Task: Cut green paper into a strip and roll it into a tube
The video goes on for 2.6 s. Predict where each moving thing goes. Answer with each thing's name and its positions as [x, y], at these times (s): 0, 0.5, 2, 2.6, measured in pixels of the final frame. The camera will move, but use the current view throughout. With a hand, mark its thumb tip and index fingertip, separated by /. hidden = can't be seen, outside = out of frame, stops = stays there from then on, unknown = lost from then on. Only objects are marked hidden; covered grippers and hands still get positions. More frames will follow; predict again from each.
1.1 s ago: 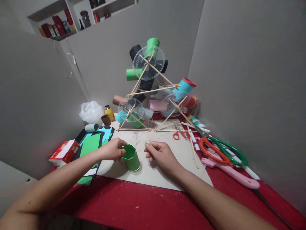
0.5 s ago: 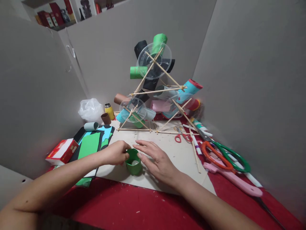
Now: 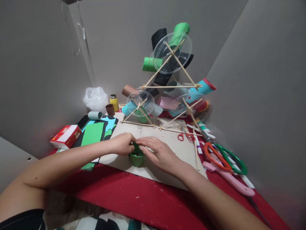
green paper-covered tube: [137, 157] [143, 135] [148, 136] [140, 145]
left hand: [131, 150]/[135, 153] [131, 137]/[133, 139] [126, 137]/[128, 136] [136, 149]/[138, 157]
right hand: [141, 147]/[134, 144] [165, 139]/[160, 135] [152, 144]/[152, 152] [145, 151]/[145, 159]

